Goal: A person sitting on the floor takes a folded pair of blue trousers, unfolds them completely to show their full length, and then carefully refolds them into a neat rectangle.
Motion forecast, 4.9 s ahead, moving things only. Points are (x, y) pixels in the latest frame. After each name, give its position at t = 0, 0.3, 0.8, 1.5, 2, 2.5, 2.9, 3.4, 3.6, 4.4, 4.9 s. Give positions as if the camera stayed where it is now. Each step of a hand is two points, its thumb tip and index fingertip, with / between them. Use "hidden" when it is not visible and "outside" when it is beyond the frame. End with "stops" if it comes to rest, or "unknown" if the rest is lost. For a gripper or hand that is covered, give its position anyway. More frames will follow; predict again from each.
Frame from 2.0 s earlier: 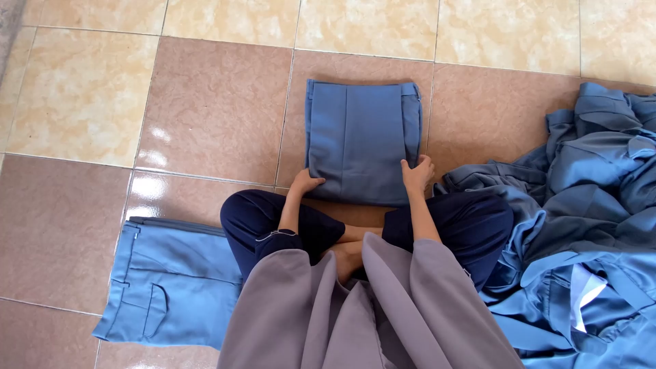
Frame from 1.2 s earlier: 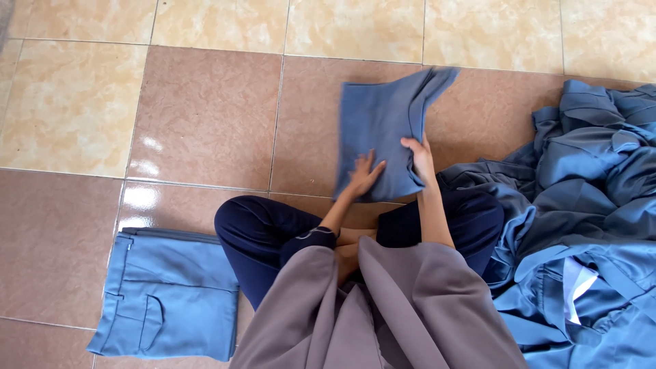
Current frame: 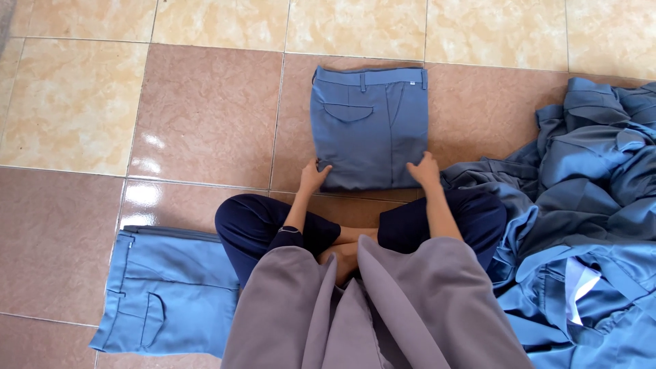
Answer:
blue trousers: (369, 129) (354, 143) (350, 143) (348, 142) (350, 143) (348, 146) (349, 146) (349, 153) (349, 154) (369, 138) (312, 151)
left hand: (331, 165)/(318, 160) (311, 180)/(299, 172) (299, 153)/(291, 152) (302, 159)/(293, 162) (315, 171)/(302, 170) (304, 171)/(295, 172) (308, 168)/(296, 166) (311, 161)/(302, 162) (311, 152)/(296, 160) (307, 136)/(306, 135) (241, 177)/(243, 169)
right hand: (408, 164)/(425, 152) (388, 173)/(403, 162) (400, 156)/(405, 151) (390, 163)/(396, 160) (385, 168)/(392, 164) (394, 165)/(401, 165) (390, 165)/(400, 162) (387, 168)/(394, 160) (389, 152)/(398, 160) (430, 138)/(423, 133) (381, 141)/(376, 132)

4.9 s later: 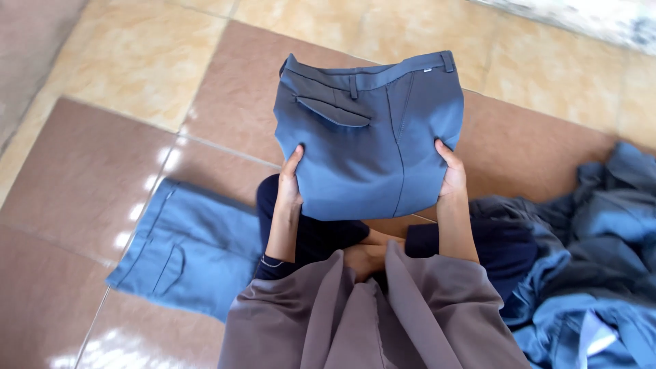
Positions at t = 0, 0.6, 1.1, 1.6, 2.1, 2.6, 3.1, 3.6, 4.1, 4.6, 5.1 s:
blue trousers: (369, 139) (226, 182) (171, 240) (176, 244) (189, 242) (173, 244) stops
left hand: (300, 147)/(300, 141) (169, 244)/(170, 234) (152, 285)/(149, 290) (173, 295)/(171, 295) (199, 291)/(183, 302) (199, 254)/(177, 259) (198, 253)/(175, 258) (199, 249)/(176, 254) (210, 187)/(179, 181) (286, 141)/(259, 122) (426, 154)/(412, 123)
right hand: (440, 145)/(435, 136) (285, 148)/(278, 142) (191, 206)/(213, 186) (221, 213)/(227, 206) (234, 211)/(235, 195) (200, 240)/(192, 219) (198, 237)/(190, 217) (202, 236)/(194, 216) (208, 184)/(203, 157) (302, 139)/(314, 110) (444, 162)/(476, 143)

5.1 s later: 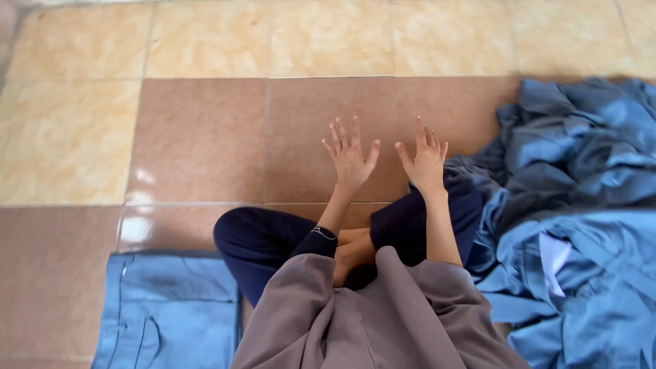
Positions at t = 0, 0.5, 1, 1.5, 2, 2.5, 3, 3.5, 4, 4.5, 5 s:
blue trousers with white lining: (579, 246) (579, 246) (579, 246) (562, 219) (517, 212) (487, 218) (488, 224) (486, 206) (482, 210) (486, 184) (406, 119)
left hand: (379, 143)/(356, 118) (497, 181)/(489, 144) (527, 233)/(538, 201) (526, 197)/(507, 182) (491, 178)/(482, 162) (526, 214)/(527, 182) (546, 229)/(504, 189) (481, 197)/(483, 187) (468, 196)/(459, 182) (445, 180)/(425, 167) (358, 141)/(331, 145)
right hand: (397, 144)/(419, 118) (514, 189)/(555, 177) (532, 221)/(587, 222) (529, 212)/(513, 221) (574, 233)/(608, 234) (515, 229)/(520, 234) (520, 230)/(523, 221) (557, 243)/(607, 247) (532, 249)/(584, 243) (549, 226)/(590, 212) (454, 129)/(464, 105)

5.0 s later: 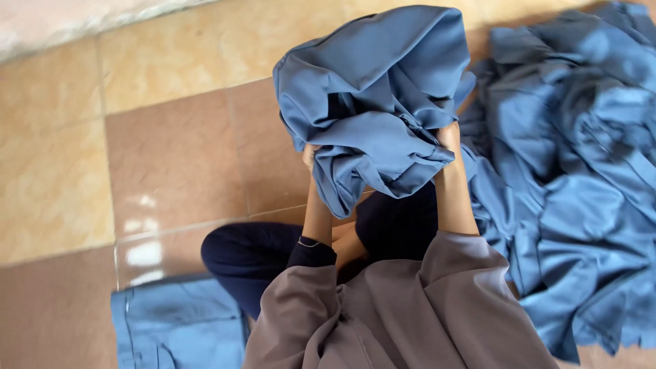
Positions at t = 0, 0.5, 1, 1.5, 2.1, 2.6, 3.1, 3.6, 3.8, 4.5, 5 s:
blue trousers with white lining: (374, 108) (313, 128) (314, 126) (318, 130) (322, 128) (320, 129) (315, 135) (284, 145) (271, 142) (264, 141) (289, 155)
left hand: (329, 140)/(305, 149) (263, 187)/(236, 191) (302, 172)/(291, 176) (307, 178)/(306, 176) (328, 160)/(325, 129) (345, 162)/(325, 137) (238, 165)/(249, 153) (209, 163)/(202, 149) (242, 152)/(240, 130) (226, 164)/(250, 166) (192, 200)/(222, 219)
right hand: (413, 112)/(416, 87) (354, 147)/(359, 141) (341, 170)/(356, 161) (381, 141)/(375, 127) (354, 177)/(343, 178) (350, 179)/(344, 170) (367, 159)/(350, 156) (342, 146)/(324, 141) (296, 151)/(264, 137) (269, 170)/(274, 158) (325, 164)/(330, 158)

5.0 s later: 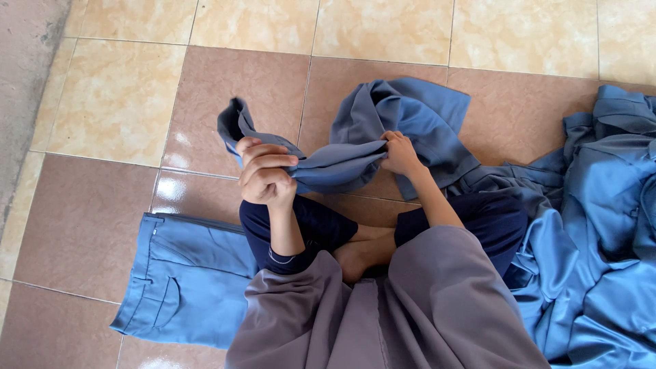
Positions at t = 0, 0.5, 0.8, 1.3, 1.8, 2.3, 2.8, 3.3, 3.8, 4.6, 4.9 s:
blue trousers with white lining: (364, 141) (430, 73) (415, 101) (408, 120) (406, 117) (331, 121) (337, 132) (363, 71) (379, 128) (338, 122) (303, 126)
left hand: (279, 156)/(294, 185) (259, 114)/(257, 133) (260, 126)/(263, 130) (366, 183)/(367, 168) (339, 141)/(339, 137) (271, 107)/(263, 112) (251, 114)/(243, 115) (246, 87)/(231, 85) (286, 158)/(273, 153) (299, 153)/(293, 136) (274, 160)/(255, 146)
right hand: (381, 161)/(387, 156) (530, 28)/(538, 24) (449, 144)/(446, 140) (417, 167)/(417, 166) (416, 159)/(418, 157) (434, 158)/(437, 155) (451, 152)/(448, 145) (548, 89)/(552, 66) (443, 170)/(441, 166) (445, 174)/(445, 158) (446, 166)/(447, 158)

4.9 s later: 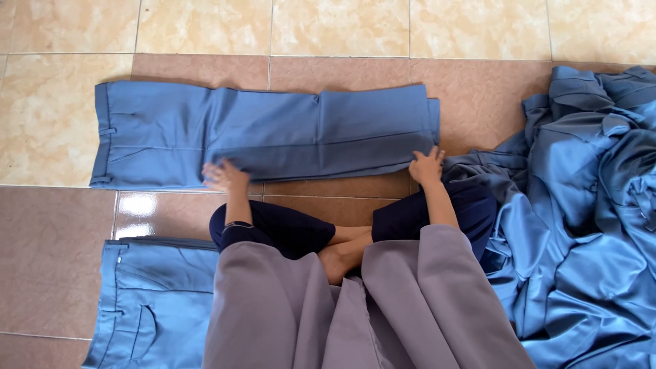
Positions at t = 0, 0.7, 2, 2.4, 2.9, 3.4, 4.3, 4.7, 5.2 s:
blue trousers with white lining: (269, 134) (267, 134) (294, 141) (277, 142) (264, 141) (247, 138) (283, 135) (372, 136) (354, 138)
left hand: (241, 171)/(221, 159) (291, 180)/(288, 169) (341, 181)/(336, 175) (372, 151)/(369, 156) (311, 146)/(308, 137) (263, 166)/(247, 160) (289, 167)/(275, 153) (295, 166)/(282, 149) (300, 178)/(289, 154)
right hand: (414, 162)/(415, 154) (435, 161)/(440, 165) (425, 141)/(428, 133) (371, 169)/(368, 161) (379, 157)/(387, 149) (361, 173)/(370, 172) (401, 151)/(404, 148) (505, 133)/(504, 137) (394, 149)/(399, 144)

